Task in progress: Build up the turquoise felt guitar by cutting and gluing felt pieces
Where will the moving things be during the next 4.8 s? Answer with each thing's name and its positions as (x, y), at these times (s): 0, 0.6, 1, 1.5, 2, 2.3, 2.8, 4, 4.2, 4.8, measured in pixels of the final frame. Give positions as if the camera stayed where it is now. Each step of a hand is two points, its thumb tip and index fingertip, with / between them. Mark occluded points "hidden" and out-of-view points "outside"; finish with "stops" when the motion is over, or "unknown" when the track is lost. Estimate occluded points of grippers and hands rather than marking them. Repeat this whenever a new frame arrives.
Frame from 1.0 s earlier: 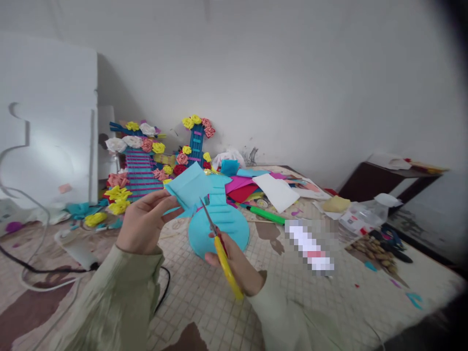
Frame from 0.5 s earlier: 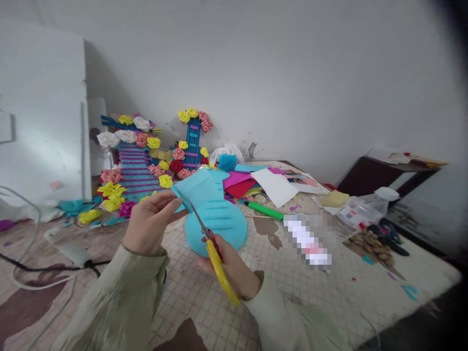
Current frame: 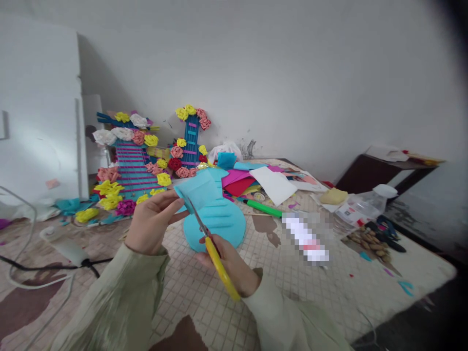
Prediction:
right hand: (195, 256)/(199, 248) (196, 257)/(200, 252) (195, 252)/(203, 256) (196, 252)/(209, 257) (196, 250)/(210, 259) stops

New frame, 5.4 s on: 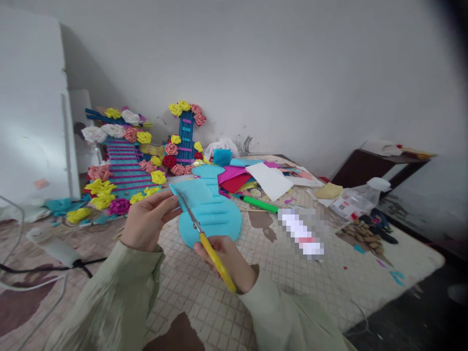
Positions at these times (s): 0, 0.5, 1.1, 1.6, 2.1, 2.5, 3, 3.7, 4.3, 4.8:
left hand: (181, 197)/(178, 192) (185, 199)/(182, 194) (188, 200)/(185, 195) stops

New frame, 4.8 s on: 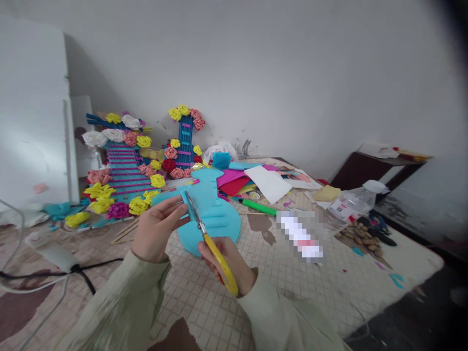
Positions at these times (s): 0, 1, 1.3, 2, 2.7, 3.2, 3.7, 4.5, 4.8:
yellow and red handled scissors: (209, 242) (209, 241) (208, 240) (211, 240) (213, 239) (256, 229) (264, 236) (261, 239) (261, 239)
turquoise felt strip: (188, 205) (189, 206) (189, 206) (191, 207) (192, 208) (183, 204) (166, 229) (155, 243) (171, 252)
small turquoise felt offcut: hidden hidden hidden hidden (179, 249) (179, 249) (179, 249) (209, 212) (206, 213)
left hand: (190, 205)/(186, 197) (191, 206)/(187, 198) (192, 206)/(187, 199) (193, 208)/(190, 202) (194, 208)/(190, 203) (186, 204)/(181, 198) (167, 226)/(165, 220) (155, 242)/(154, 233) unknown
right hand: (195, 241)/(206, 259) (198, 239)/(210, 260) (197, 240)/(210, 260) (200, 235)/(203, 258) (200, 233)/(206, 256) (249, 222)/(251, 224) (259, 222)/(257, 219) (213, 207)/(213, 200) (175, 244)/(174, 246)

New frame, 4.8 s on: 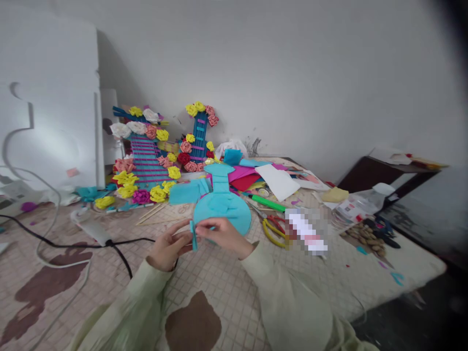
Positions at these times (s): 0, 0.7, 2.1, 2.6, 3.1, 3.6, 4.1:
turquoise felt strip: (193, 234) (205, 239) (206, 240) (209, 246) (206, 247) stops
right hand: (198, 227)/(195, 230) (201, 235)/(204, 240) (202, 236)/(210, 239) (204, 238)/(203, 233) (203, 241)/(202, 239) stops

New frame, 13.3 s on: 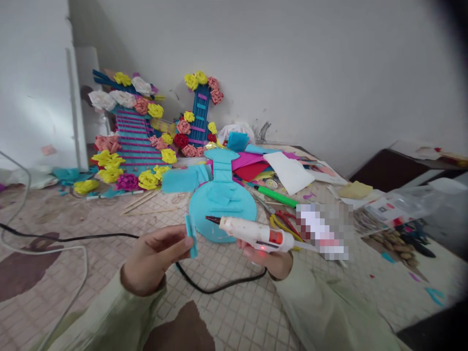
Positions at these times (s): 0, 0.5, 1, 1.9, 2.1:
turquoise felt strip: (191, 234) (196, 245) stops
left hand: (197, 242)/(193, 231) (197, 252)/(199, 243) (200, 255)/(198, 248) (198, 256)/(199, 246) (199, 255)/(201, 244)
right hand: (244, 251)/(242, 248) (242, 259)/(249, 262) (242, 259)/(256, 263) stops

